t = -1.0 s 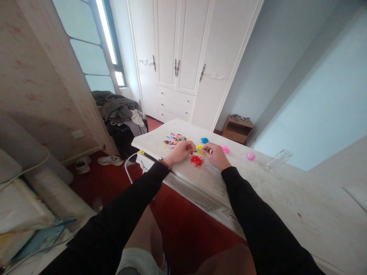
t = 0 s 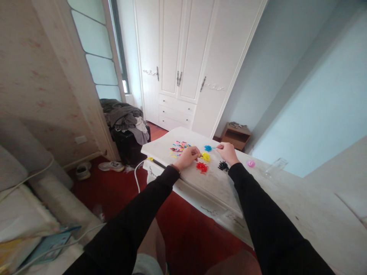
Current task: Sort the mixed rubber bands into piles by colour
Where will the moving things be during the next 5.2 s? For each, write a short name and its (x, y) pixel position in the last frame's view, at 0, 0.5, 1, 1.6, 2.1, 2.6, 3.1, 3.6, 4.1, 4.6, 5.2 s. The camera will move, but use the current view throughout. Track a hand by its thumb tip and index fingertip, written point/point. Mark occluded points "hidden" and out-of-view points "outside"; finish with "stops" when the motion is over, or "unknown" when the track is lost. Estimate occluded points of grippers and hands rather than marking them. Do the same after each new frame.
black rubber band: (201, 156) (200, 154) (200, 152) (203, 151) (202, 149) (232, 152) (226, 162) hidden hidden hidden hidden
yellow rubber band: hidden hidden hidden (196, 153) (190, 149) (191, 149) (198, 155) (199, 154) hidden hidden hidden
right hand: (217, 150)/(216, 150) (210, 145)/(210, 146) (202, 154)/(202, 154) (206, 152)/(205, 154) (213, 149)/(212, 151) (229, 148)/(229, 150) (228, 162)/(228, 163) (225, 158)/(223, 159) (202, 157)/(202, 161) (207, 158)/(207, 161) (205, 159)/(205, 159)

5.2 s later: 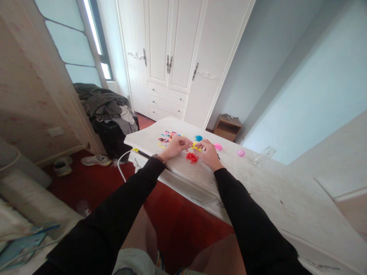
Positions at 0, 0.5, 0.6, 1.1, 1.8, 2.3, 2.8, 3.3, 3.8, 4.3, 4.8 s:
pink rubber band: (193, 146) (193, 147) (193, 147) (214, 141) hidden hidden hidden hidden hidden hidden hidden
left hand: (195, 147)/(192, 147) (195, 147)/(191, 146) (194, 147)/(191, 147) (187, 142)/(185, 143) (194, 145)/(190, 145) (192, 146)/(190, 147) (190, 144)/(188, 144) (188, 141)/(186, 142) (168, 129)/(168, 131) (160, 139)/(163, 138) (162, 137)/(163, 134)
right hand: (195, 150)/(195, 149) (196, 148)/(195, 150) (196, 148)/(195, 150) (211, 141)/(210, 143) (200, 145)/(200, 147) (198, 147)/(198, 149) (202, 145)/(201, 147) (202, 145)/(200, 147) (207, 142)/(206, 147) (206, 143)/(205, 147) (205, 145)/(205, 148)

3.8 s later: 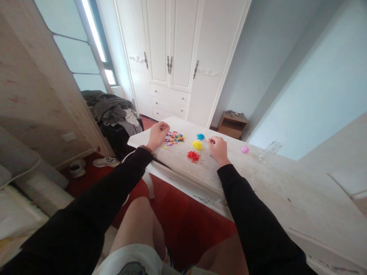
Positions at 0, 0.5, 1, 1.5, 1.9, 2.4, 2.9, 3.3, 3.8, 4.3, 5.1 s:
black rubber band: hidden hidden hidden hidden hidden hidden (165, 138) (164, 134) (163, 133) (178, 135) (196, 144)
left hand: (169, 129)/(169, 130) (162, 139)/(165, 138) (163, 137)/(164, 134) (165, 139)/(165, 136) (165, 138)/(166, 135) (165, 138)/(166, 136) (164, 138)/(166, 136) (163, 136)/(165, 133) (164, 136)/(163, 132) (181, 138)/(178, 135) (195, 145)/(192, 144)
right hand: (208, 140)/(207, 144) (208, 141)/(207, 145) (207, 143)/(206, 146) (207, 143)/(206, 147) (207, 144)/(206, 148) (206, 144)/(205, 148) (206, 145)/(205, 148) (205, 145)/(204, 148) (205, 145)/(204, 149) (201, 145)/(200, 147) (199, 145)/(199, 147)

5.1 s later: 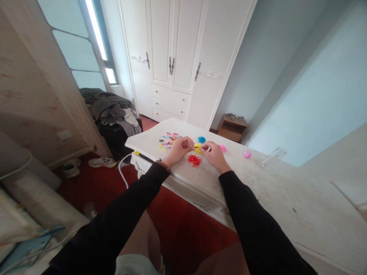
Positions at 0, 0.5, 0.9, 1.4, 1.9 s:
left hand: (196, 149)/(193, 147) (194, 149)/(194, 150) (189, 147)/(190, 147) stops
right hand: (201, 149)/(200, 151) (200, 150)/(200, 152) (214, 143)/(213, 146) (203, 151)/(202, 148) (205, 147)/(205, 150)

